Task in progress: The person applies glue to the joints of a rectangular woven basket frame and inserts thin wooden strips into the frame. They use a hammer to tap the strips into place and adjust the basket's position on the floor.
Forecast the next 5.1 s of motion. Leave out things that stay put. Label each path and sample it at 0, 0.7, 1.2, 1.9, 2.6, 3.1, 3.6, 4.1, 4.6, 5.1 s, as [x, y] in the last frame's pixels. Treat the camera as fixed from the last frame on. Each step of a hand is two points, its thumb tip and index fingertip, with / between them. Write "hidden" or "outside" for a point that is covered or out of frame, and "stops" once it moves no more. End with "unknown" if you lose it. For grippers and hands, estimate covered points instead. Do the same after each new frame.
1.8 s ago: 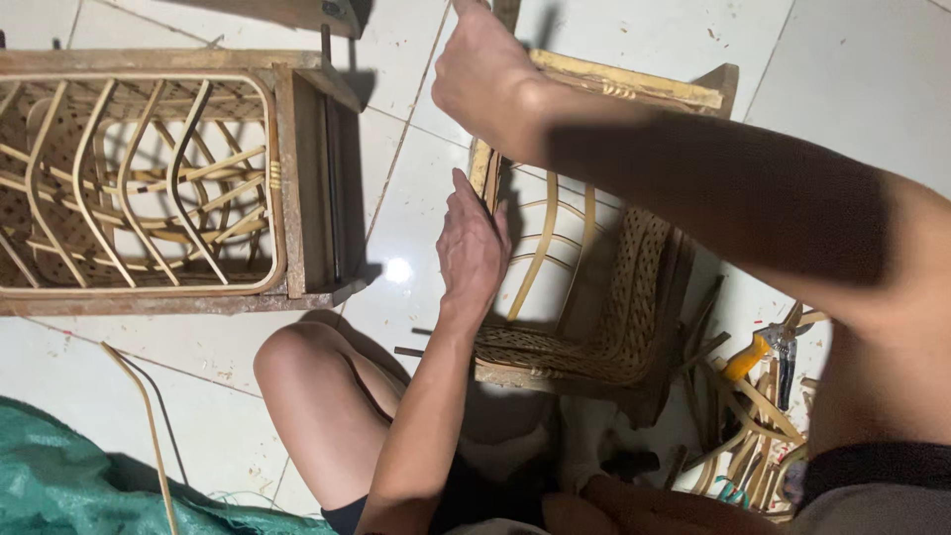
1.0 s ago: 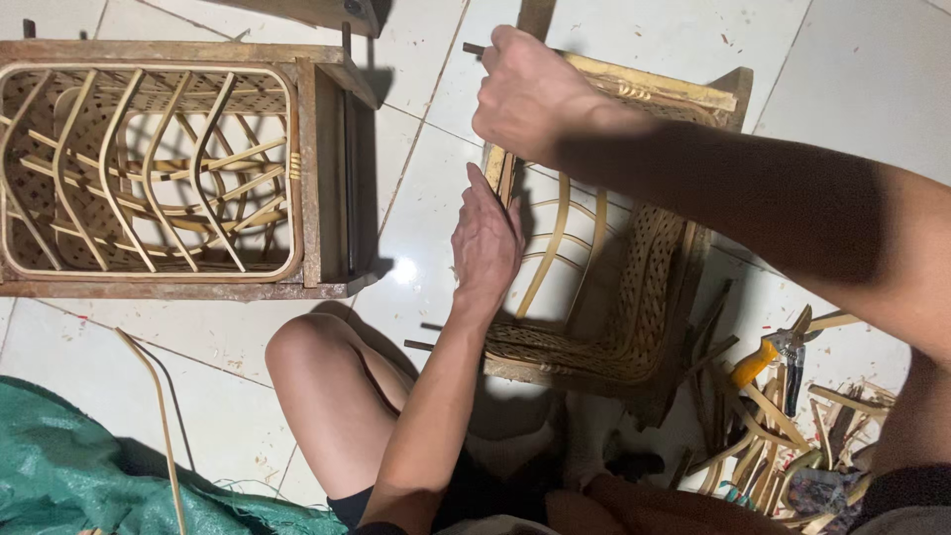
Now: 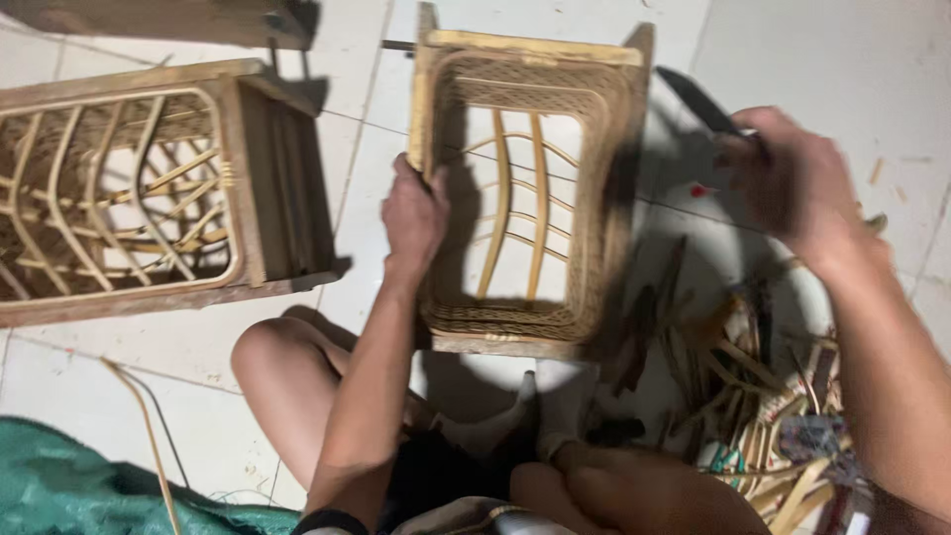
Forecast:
knife with a wooden handle: [750, 149] [763, 97] [752, 39] [723, 47] [707, 236] [664, 175] [686, 242] [802, 244] [740, 396] hidden
left hand: [436, 178]/[407, 166] [634, 204]/[597, 184] [641, 207]/[593, 187] [627, 210]/[591, 187] [616, 210]/[586, 185] [617, 219]/[591, 185] [615, 211]/[588, 189] [658, 237]/[593, 181] [616, 180]/[576, 128] [409, 328]/[381, 302]
right hand: [734, 146]/[719, 152] [690, 76]/[693, 81] [666, 56]/[672, 52] [673, 54]/[679, 57] [661, 188]/[649, 182] [643, 162]/[655, 176] [651, 202]/[636, 191] [775, 168]/[755, 147] [715, 412]/[728, 400] [613, 347]/[619, 328]

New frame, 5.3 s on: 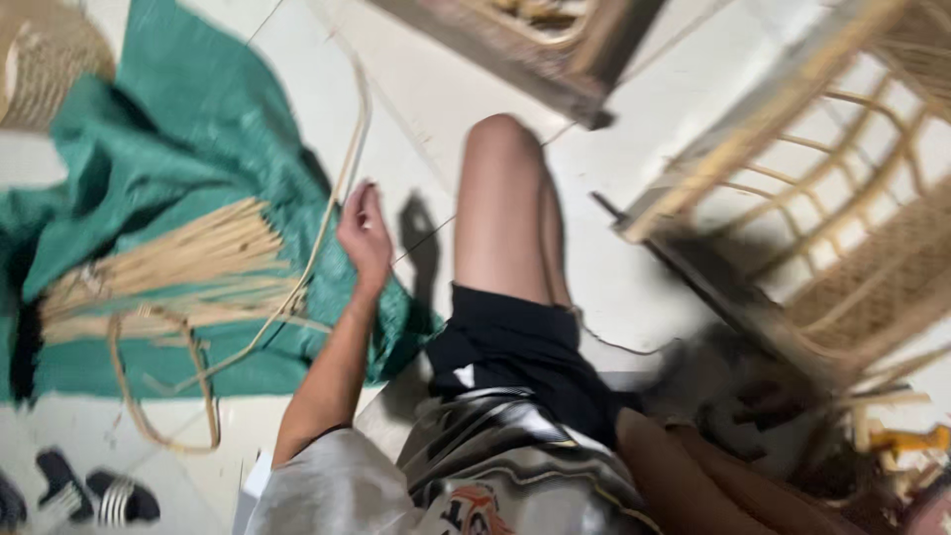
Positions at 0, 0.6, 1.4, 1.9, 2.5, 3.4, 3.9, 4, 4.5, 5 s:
long thin rattan strip: [315, 256] [305, 256] [401, 247] [789, 388] [707, 433] outside [749, 438] [870, 380] [893, 331] [889, 340]
left hand: [371, 194]/[367, 183] [334, 237]/[328, 234] [446, 239]/[441, 216] [472, 300]/[454, 284] [343, 221]/[343, 219] [766, 170]/[811, 148] [719, 228]/[731, 164] [848, 159]/[884, 70] [854, 143]/outside [762, 200]/[884, 120]
right hand: [721, 322]/[734, 307] [477, 162]/[484, 144] [718, 164]/[723, 134] outside outside outside outside outside outside outside

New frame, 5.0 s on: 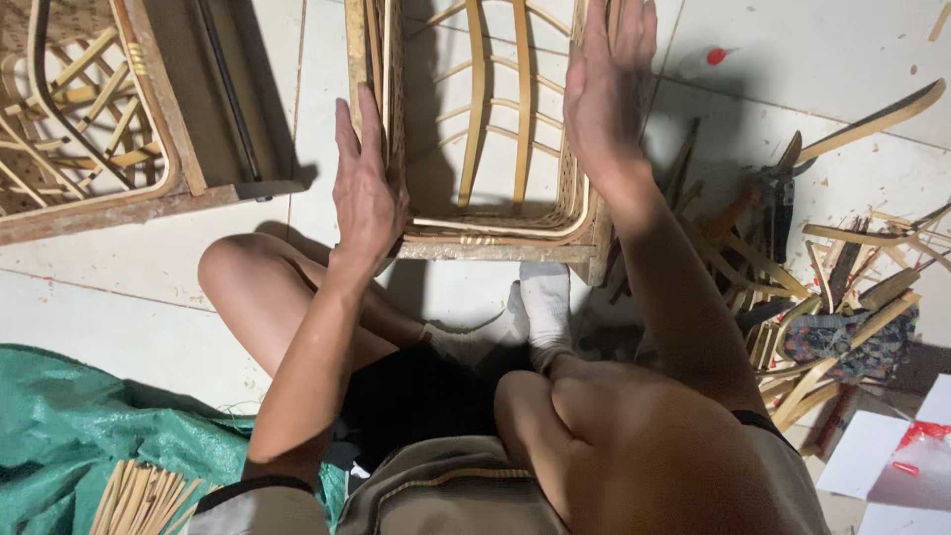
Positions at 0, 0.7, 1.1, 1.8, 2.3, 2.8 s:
long thin rattan strip: [487, 229] [499, 238] [482, 241] [504, 244] stops
woven basket in a wooden frame: [487, 86] [490, 88] [485, 91] [497, 69] [494, 63] [502, 66]
left hand: [382, 180]/[355, 89] [465, 230]/[421, 237] [564, 279]/[544, 248] unknown
right hand: [579, 53]/outside [587, 69]/[606, 7] [582, 67]/[599, 4] [588, 80]/[610, 16] [575, 71]/outside outside

